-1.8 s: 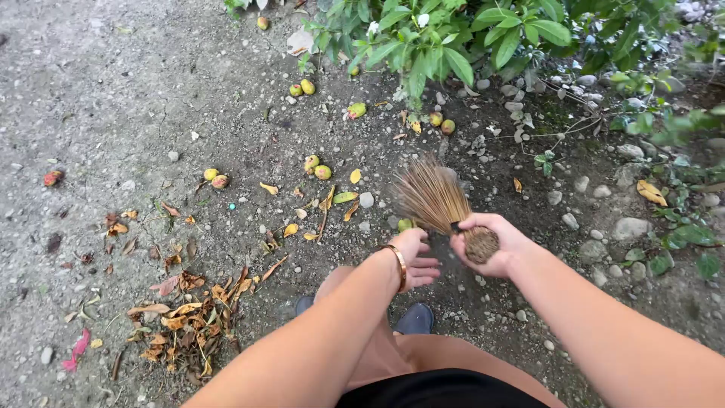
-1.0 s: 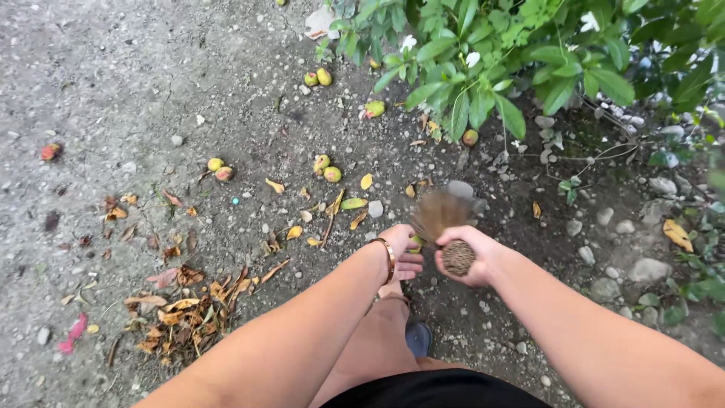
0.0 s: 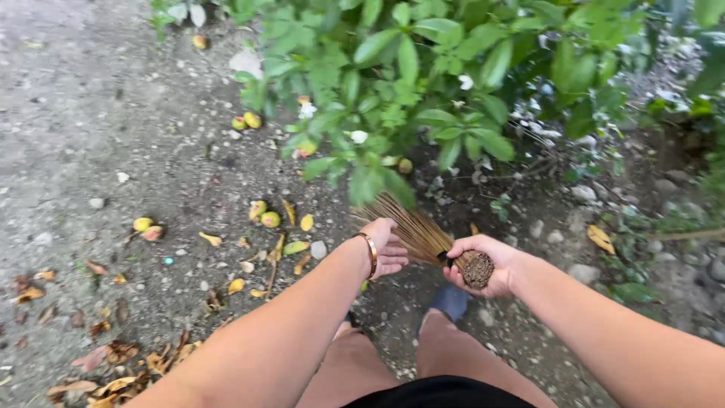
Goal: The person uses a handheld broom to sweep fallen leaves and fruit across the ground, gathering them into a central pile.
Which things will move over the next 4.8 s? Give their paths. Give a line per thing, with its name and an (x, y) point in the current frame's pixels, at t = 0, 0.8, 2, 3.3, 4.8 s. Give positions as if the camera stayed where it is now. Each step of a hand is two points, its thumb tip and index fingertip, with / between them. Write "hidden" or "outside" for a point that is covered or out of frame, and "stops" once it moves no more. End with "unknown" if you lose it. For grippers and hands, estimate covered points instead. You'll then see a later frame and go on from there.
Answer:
stick broom: (428, 240) (600, 242) (486, 213) (412, 204) (321, 235)
large yellow leaf: (600, 239) hidden (393, 177) (199, 281) (199, 281)
left hand: (395, 225)/(399, 239) (477, 224)/(474, 237) (445, 210)/(444, 223) (303, 273)/(315, 281) (277, 280)/(294, 286)
right hand: (452, 252)/(452, 261) (590, 258)/(593, 259) (529, 248)/(524, 249) (399, 218)/(403, 216) (319, 239)/(324, 240)

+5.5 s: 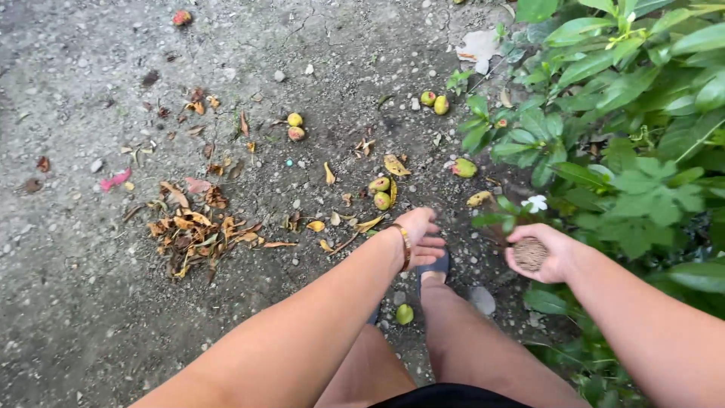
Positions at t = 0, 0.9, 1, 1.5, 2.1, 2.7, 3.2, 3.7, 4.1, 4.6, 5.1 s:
stick broom: (521, 245) (495, 195) (465, 165) (472, 183) (412, 287) (444, 303) (449, 326) (472, 219) (486, 220) (492, 209) (492, 228)
left hand: (433, 216)/(438, 230) (429, 207)/(434, 220) (433, 204)/(440, 215) (417, 208)/(427, 214) (400, 301)/(409, 298) (435, 399)/(441, 390) (413, 348)/(421, 342) (430, 304)/(436, 303) (432, 299)/(439, 295) (439, 294)/(443, 291) (446, 311)/(454, 306)
right hand: (510, 238)/(513, 241) (480, 182)/(483, 183) (459, 173)/(463, 174) (454, 172)/(459, 172) (432, 300)/(439, 300) (447, 295)/(454, 300) (468, 303)/(475, 313) (498, 231)/(502, 233) (499, 212)/(503, 219) (498, 196)/(499, 205) (509, 208)/(512, 219)

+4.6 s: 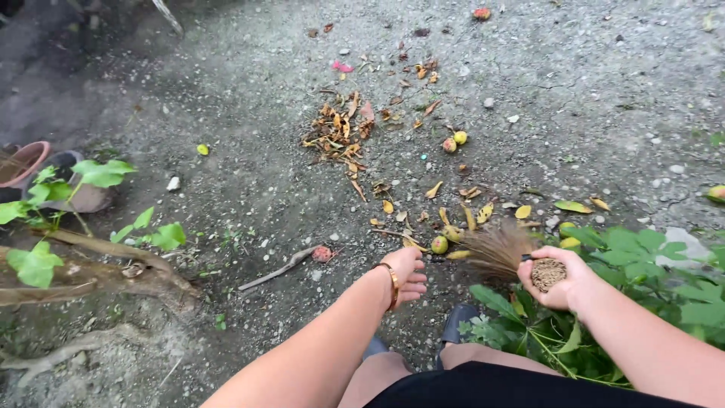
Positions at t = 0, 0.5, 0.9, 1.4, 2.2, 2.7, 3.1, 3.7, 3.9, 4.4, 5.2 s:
stick broom: (515, 258) (498, 266) (547, 231) (526, 235) (419, 208) (439, 269) (525, 205) (433, 214) (446, 182) (325, 236) (279, 210)
red rotten fruit: (322, 254) (322, 254) (322, 254) (322, 254) (322, 254) (322, 254) (322, 254) (322, 254) (322, 254) (295, 252) hidden
left hand: (419, 256)/(424, 267) (410, 263)/(419, 276) (401, 274)/(411, 286) (369, 268)/(379, 279) (349, 251)/(361, 262) (393, 235)/(405, 248) (409, 255)/(419, 268) (348, 274)/(362, 284) (333, 286)/(347, 295) (311, 249)/(328, 257) (280, 227)/(296, 236)
right hand: (529, 254)/(523, 262) (526, 266)/(519, 277) (517, 264)/(519, 267) (513, 267)/(516, 267) (421, 224)/(424, 228) (468, 253)/(463, 273) (512, 231)/(517, 236) (437, 197)/(436, 204) (430, 185)/(428, 189) (338, 227)/(341, 238) (290, 206)/(293, 214)

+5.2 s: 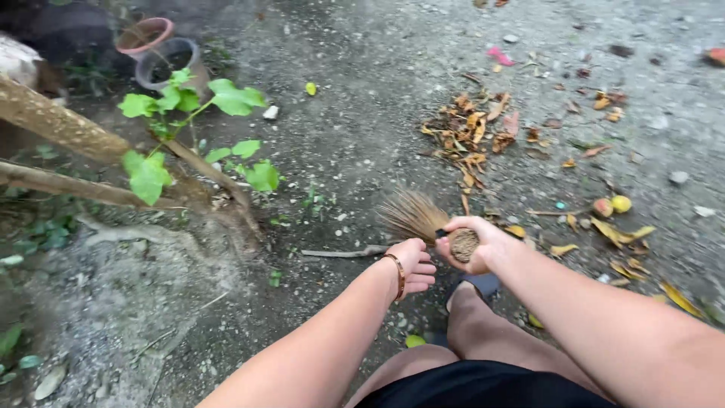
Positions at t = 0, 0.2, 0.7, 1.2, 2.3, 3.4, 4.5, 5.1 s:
stick broom: (431, 226) (490, 221) (449, 189) (511, 169) (423, 121) (364, 92) (422, 88) (360, 64)
pile of dry brown leaves: (467, 130) (467, 130) (467, 130) (467, 130) (445, 105) (471, 69) stops
left hand: (423, 244)/(431, 258) (396, 238)/(404, 251) (436, 197)/(443, 210) (408, 187)/(417, 202) (400, 127)/(401, 145) (366, 96)/(371, 106) (367, 95)/(369, 113) (359, 75)/(361, 92)
right hand: (447, 227)/(446, 236) (498, 213)/(498, 222) (453, 198)/(454, 205) (474, 172)/(475, 177) (405, 128)/(409, 132) (366, 92)/(368, 97) (426, 84)/(423, 94) (365, 62)/(362, 70)

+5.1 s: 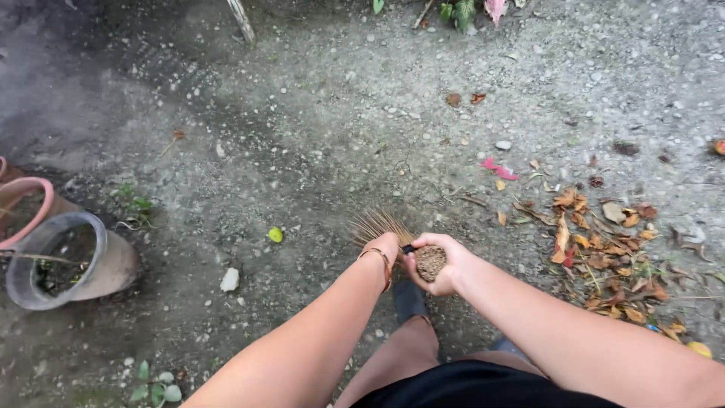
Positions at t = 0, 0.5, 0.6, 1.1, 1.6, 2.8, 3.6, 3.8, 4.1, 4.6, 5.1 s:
stick broom: (406, 245) (494, 248) (444, 251) (281, 242) (385, 229) (396, 214) (357, 184) (414, 183) (398, 170) (385, 169) (374, 162)
pile of dry brown leaves: (600, 255) (573, 262) (568, 242) stops
left hand: (394, 241)/(392, 253) (415, 234)/(405, 258) (424, 239)/(414, 267) (309, 240)/(313, 252) (359, 234)/(368, 252) (375, 208)/(381, 220) (344, 177)/(346, 191) (342, 175)/(339, 189) (354, 170)/(353, 183) (314, 179)/(317, 195) (331, 173)/(335, 188)
right hand: (416, 243)/(410, 252) (456, 246)/(450, 252) (423, 250)/(414, 263) (355, 218)/(354, 244) (341, 221)/(341, 250) (402, 207)/(404, 218) (360, 176)/(359, 185) (394, 185)/(397, 191) (378, 165)/(380, 172) (373, 163)/(375, 172) (383, 157)/(384, 169)

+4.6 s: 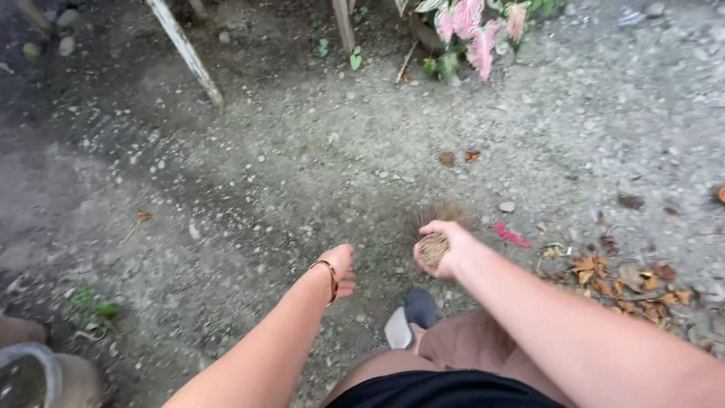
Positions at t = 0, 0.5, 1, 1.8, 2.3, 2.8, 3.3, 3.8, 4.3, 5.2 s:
stick broom: (437, 235) (424, 227) (512, 206) (517, 158) (510, 121) (426, 33) (432, 52) (524, 102) (521, 78) (560, 16)
short pale twig: (406, 62) (406, 62) (406, 62) (406, 62) (406, 62) (412, 50) (419, 35) (420, 39) (420, 39) hidden
left hand: (352, 248)/(354, 262) (373, 241)/(375, 254) (422, 208)/(423, 223) (429, 150)/(427, 168) (451, 92)/(447, 112) (418, 50)/(416, 73) (401, 83)/(395, 104) (415, 102)/(414, 120) (472, 71)/(470, 92) (515, 15)/(507, 37)
right hand: (423, 229)/(424, 238) (434, 222)/(436, 235) (490, 199)/(492, 206) (488, 151)/(489, 160) (486, 115)/(486, 125) (429, 33)/(425, 41) (422, 52)/(421, 62) (515, 94)/(511, 107) (531, 73)/(527, 84) (569, 15)/(564, 27)

